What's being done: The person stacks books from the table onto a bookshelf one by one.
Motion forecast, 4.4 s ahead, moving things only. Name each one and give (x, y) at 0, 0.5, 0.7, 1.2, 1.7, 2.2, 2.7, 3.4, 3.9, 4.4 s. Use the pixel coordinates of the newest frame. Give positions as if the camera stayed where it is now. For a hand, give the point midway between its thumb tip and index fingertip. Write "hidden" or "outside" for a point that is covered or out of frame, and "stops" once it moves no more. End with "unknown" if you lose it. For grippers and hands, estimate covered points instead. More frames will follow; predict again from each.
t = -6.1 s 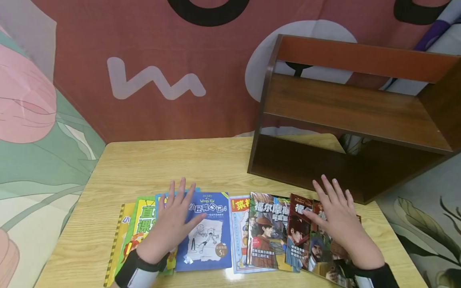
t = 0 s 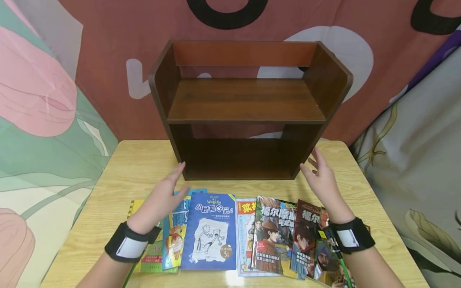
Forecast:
dark blue Wimpy Kid book: (210, 230) (210, 230) (210, 230) (212, 229) (212, 227) (214, 223) (219, 235) (226, 227) (231, 217) (234, 209)
left hand: (190, 174) (207, 238) (205, 250) (205, 252) (202, 255) (201, 240) (199, 222) (200, 223) (200, 223) (211, 212)
right hand: (309, 153) (254, 206) (228, 237) (208, 256) (208, 248) (216, 247) (231, 244) (258, 230) (265, 218) (262, 218)

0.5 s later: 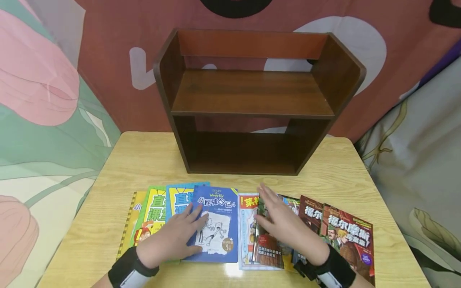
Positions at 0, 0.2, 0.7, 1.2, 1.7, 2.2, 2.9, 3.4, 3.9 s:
dark blue Wimpy Kid book: (212, 223) (212, 223) (214, 223) (214, 221) (216, 217) (221, 229) (229, 222) (234, 212) (237, 204)
left hand: (209, 232) (207, 244) (206, 246) (204, 248) (203, 234) (202, 216) (202, 217) (203, 217) (214, 206)
right hand: (257, 201) (230, 231) (209, 249) (210, 242) (218, 241) (234, 239) (261, 226) (268, 214) (266, 213)

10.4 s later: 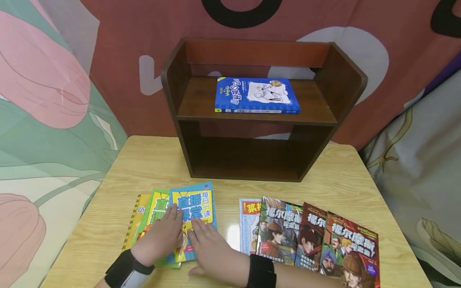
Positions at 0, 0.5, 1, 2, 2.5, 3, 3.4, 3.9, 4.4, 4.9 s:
light blue and yellow book: (193, 221) (193, 223) (194, 223) (209, 221) (213, 221) (218, 216) (216, 209) (224, 206) (234, 198) (242, 168)
left hand: (185, 223) (184, 223) (182, 223) (188, 214) (191, 218) (193, 211) (193, 205) (204, 205) (215, 196) (227, 172)
right hand: (189, 253) (187, 254) (190, 244) (214, 229) (220, 230) (235, 228) (237, 220) (247, 210) (254, 200) (259, 172)

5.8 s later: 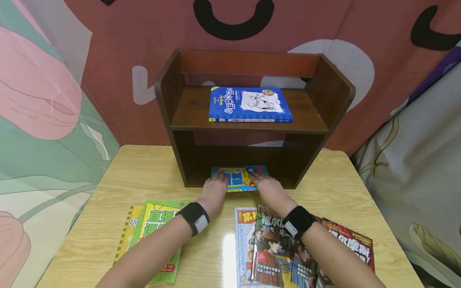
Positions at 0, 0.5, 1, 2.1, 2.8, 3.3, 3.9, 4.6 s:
light blue and yellow book: (240, 178) (240, 182) (240, 177) (238, 167) (239, 166) stops
left hand: (226, 183) (233, 193) (232, 187) (230, 176) unknown
right hand: (256, 182) (251, 192) (250, 187) (247, 176) unknown

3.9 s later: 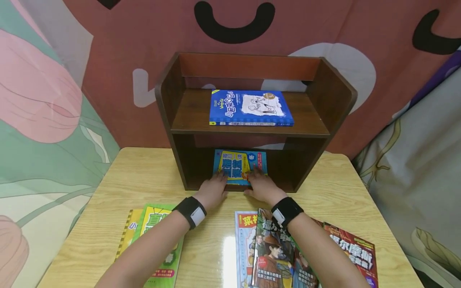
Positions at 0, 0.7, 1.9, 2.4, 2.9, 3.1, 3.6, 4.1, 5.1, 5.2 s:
green and yellow book: (156, 243) (156, 243) (156, 243) (160, 242) (159, 245) (160, 246) (169, 242) (172, 245) (178, 230) (179, 228)
left hand: (230, 184) (210, 219) (160, 237) (155, 239) (150, 244) (145, 247) (149, 241) (160, 242) (156, 226) (155, 226)
right hand: (246, 182) (220, 221) (157, 278) (160, 274) (166, 271) (171, 266) (187, 248) (196, 242) (201, 230) (201, 230)

